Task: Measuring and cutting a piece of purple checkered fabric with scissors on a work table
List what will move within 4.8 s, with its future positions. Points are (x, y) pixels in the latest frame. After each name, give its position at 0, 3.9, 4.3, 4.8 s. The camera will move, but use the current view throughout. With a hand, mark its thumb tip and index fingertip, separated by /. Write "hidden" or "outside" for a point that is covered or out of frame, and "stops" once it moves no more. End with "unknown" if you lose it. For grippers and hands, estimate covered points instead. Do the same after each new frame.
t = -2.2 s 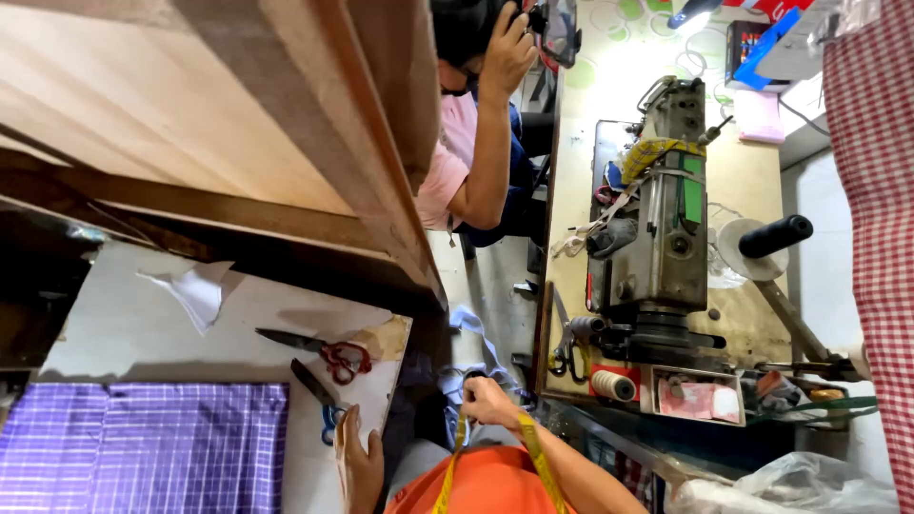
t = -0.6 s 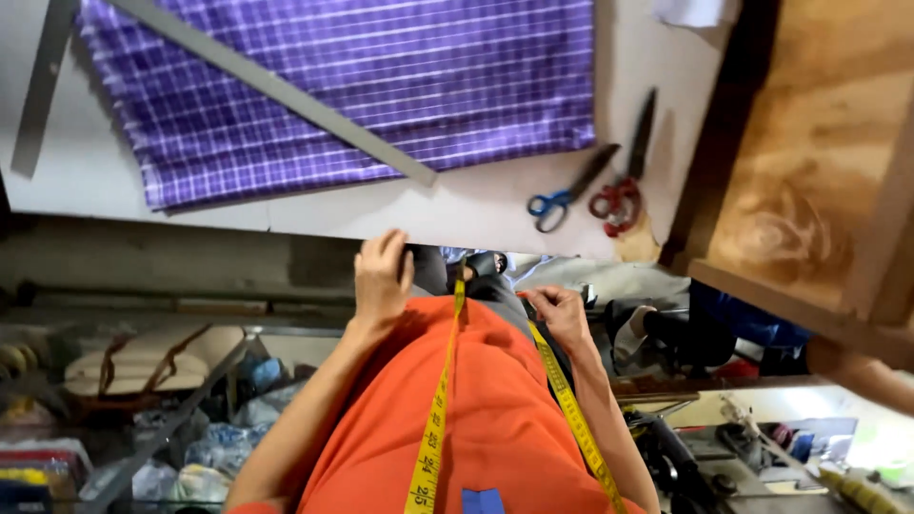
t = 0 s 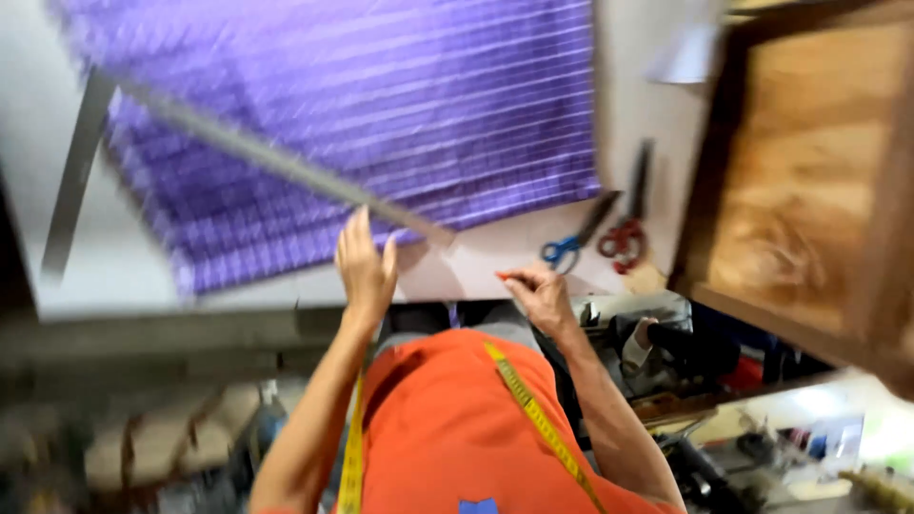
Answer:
red-orange tailor's chalk: (506, 276) (637, 357) (595, 340) (503, 300)
left hand: (393, 241)/(364, 210) outside (706, 340)/(725, 303) (372, 285)/(349, 267)
right hand: (507, 283)/(500, 275) (638, 362)/(636, 362) (588, 345)/(591, 338) (507, 306)/(507, 302)

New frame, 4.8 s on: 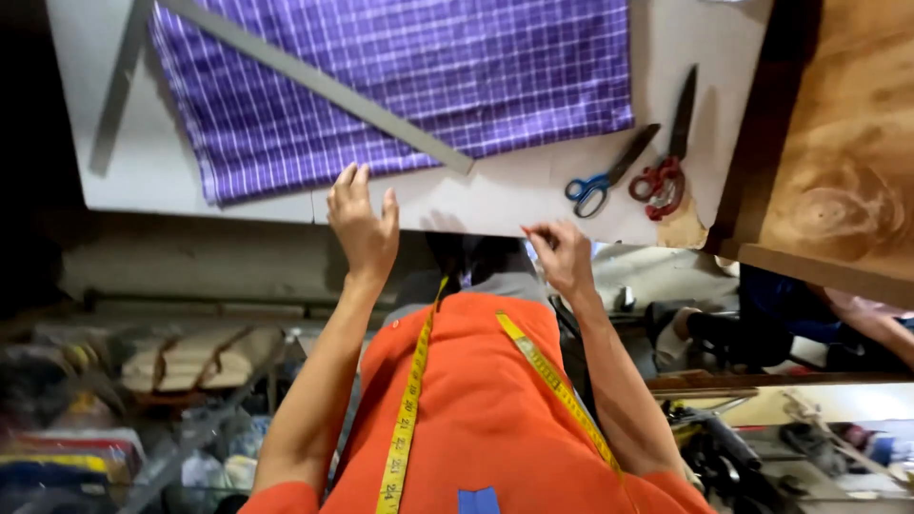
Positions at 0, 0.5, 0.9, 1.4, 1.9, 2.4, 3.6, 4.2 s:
L-shaped metal ruler: (303, 74) (303, 74) (303, 74) (333, 79) (326, 77) (320, 73) (246, 39) (230, 33)
red-orange tailor's chalk: (527, 231) (472, 151) (457, 138) (442, 134) (419, 123) (464, 148) (358, 94) (348, 86)
left hand: (389, 193)/(368, 170) (419, 153)/(365, 120) (425, 144)/(359, 104) (430, 148)/(361, 106) (430, 147)/(360, 105) (428, 143)/(358, 104) (411, 142)/(358, 104) (292, 63)/(225, 35)
right hand: (531, 238)/(531, 234) (477, 160)/(477, 155) (461, 143)/(460, 139) (451, 138)/(449, 137) (417, 126)/(429, 130) (468, 149)/(473, 153) (369, 102)/(367, 97) (352, 87)/(361, 93)

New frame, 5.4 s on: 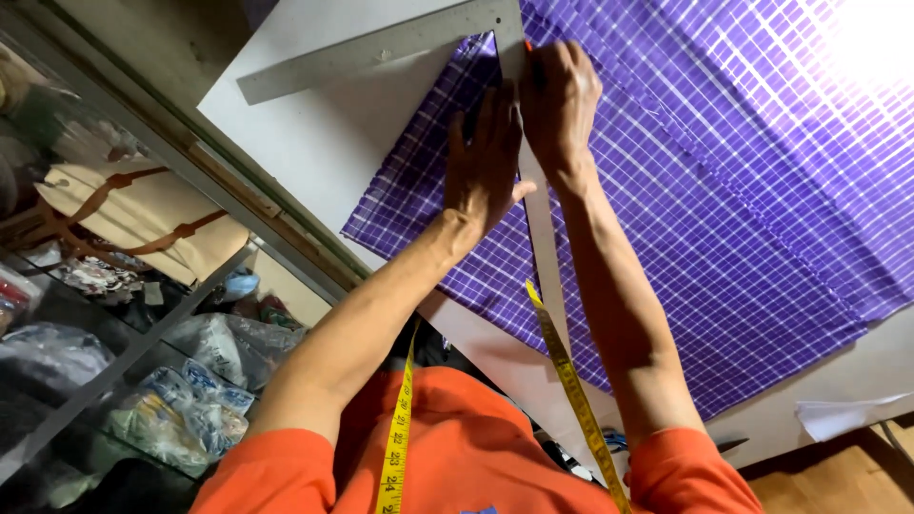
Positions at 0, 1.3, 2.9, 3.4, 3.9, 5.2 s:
L-shaped metal ruler: (536, 186) (529, 193) hidden hidden (534, 227) (545, 199)
red-orange tailor's chalk: (528, 47) (537, 267) (555, 334) (562, 369) (554, 315) (511, 111)
left hand: (532, 187)/(514, 94) (533, 213)/(509, 112) unknown
right hand: (540, 56)/(538, 75) (535, 280)/(540, 274) (555, 345)/(554, 342) (564, 380)/(560, 378) (559, 323)/(553, 322) (513, 121)/(512, 117)

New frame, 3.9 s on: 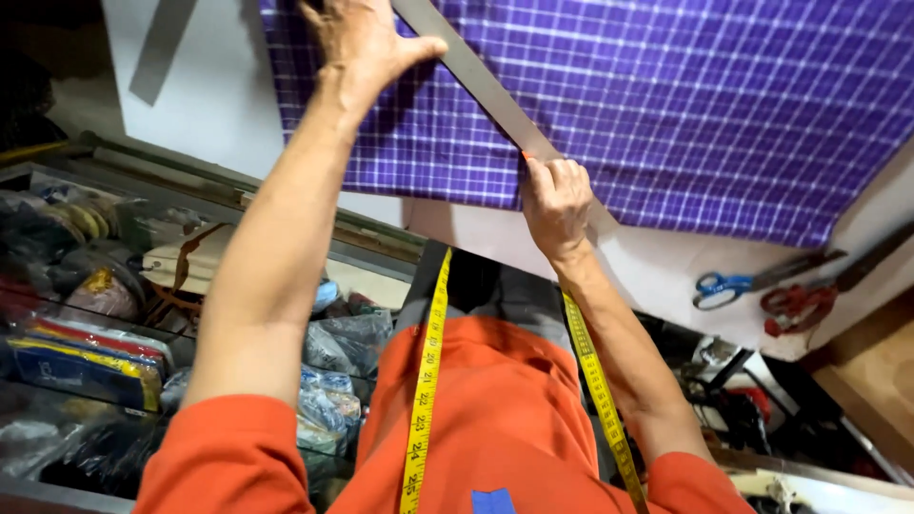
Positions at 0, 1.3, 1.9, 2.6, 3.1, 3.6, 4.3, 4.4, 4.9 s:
L-shaped metal ruler: (471, 74) (401, 7) (420, 17) (422, 23) (432, 27) (469, 29) (424, 93) (423, 91) (436, 87)
red-orange tailor's chalk: (526, 154) outside hidden hidden (581, 215) (639, 240) (586, 258) (586, 255) (595, 250)
left hand: (447, 50)/outside outside outside outside outside outside outside outside outside
right hand: (536, 160)/(529, 163) outside outside outside (580, 225)/(583, 225) (638, 246)/(639, 246) (586, 263)/(586, 263) (586, 262)/(586, 263) (593, 256)/(595, 256)

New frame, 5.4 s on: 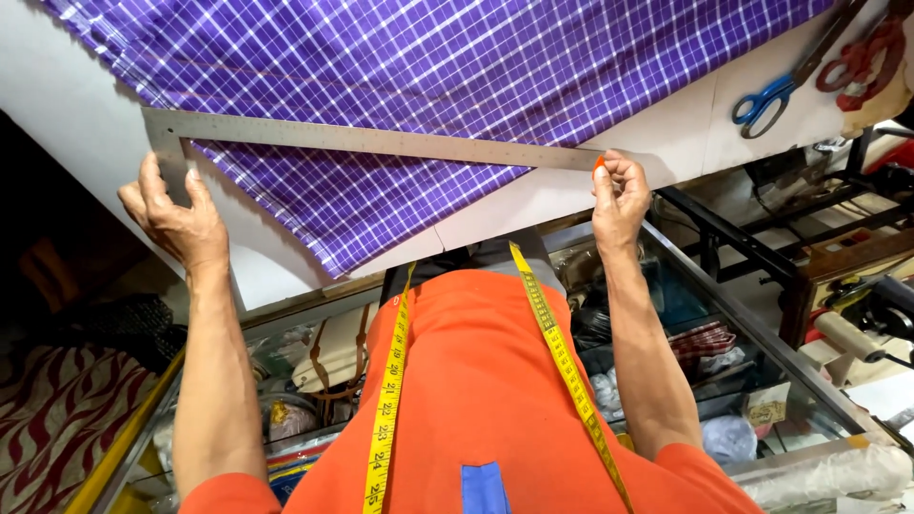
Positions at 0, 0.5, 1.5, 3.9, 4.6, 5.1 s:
red-orange tailor's chalk: (600, 164) (600, 162) (606, 155) hidden outside outside
left hand: (188, 177)/(154, 156) (188, 179)/(154, 155) (188, 166)/(147, 143) (220, 60)/(221, 49) (439, 223)/(441, 226) (503, 171)/(503, 179)

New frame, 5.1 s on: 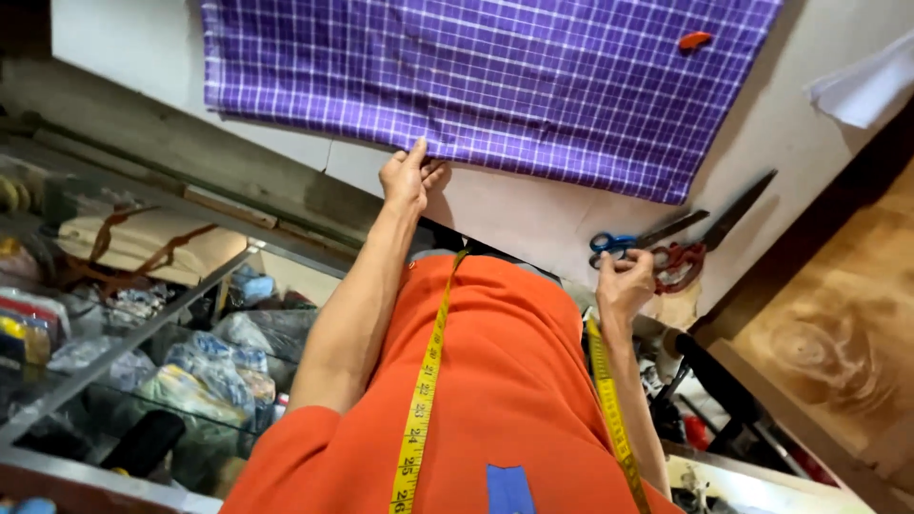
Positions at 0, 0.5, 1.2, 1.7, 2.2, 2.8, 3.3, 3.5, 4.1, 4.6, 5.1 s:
purple checkered fabric: (478, 79) (478, 79) (478, 79) (478, 79) (478, 79) (347, 53) outside outside outside outside outside
red-handled shears: (703, 246) (703, 246) (703, 246) (681, 254) (591, 315) (136, 189) (15, 163) outside (34, 112) (39, 110) (70, 113)
left hand: (421, 138)/(417, 150) (272, 100)/(280, 101) (207, 77)/(204, 83) (206, 65)/(210, 77) (238, 75)/(228, 82) (236, 86)/(236, 91) (215, 92)/(204, 104) (214, 86)/(199, 96) (226, 92)/(210, 92) (223, 94)/(208, 95) (226, 103)/(213, 95)
right hand: (607, 255)/(629, 253) (616, 260)/(628, 262) (603, 258)/(615, 258) (647, 254)/(672, 270) (621, 274)/(621, 277) (85, 229)/(148, 185) (4, 186)/outside outside (11, 99)/(1, 88) (4, 92)/(10, 67) (39, 94)/(44, 82)

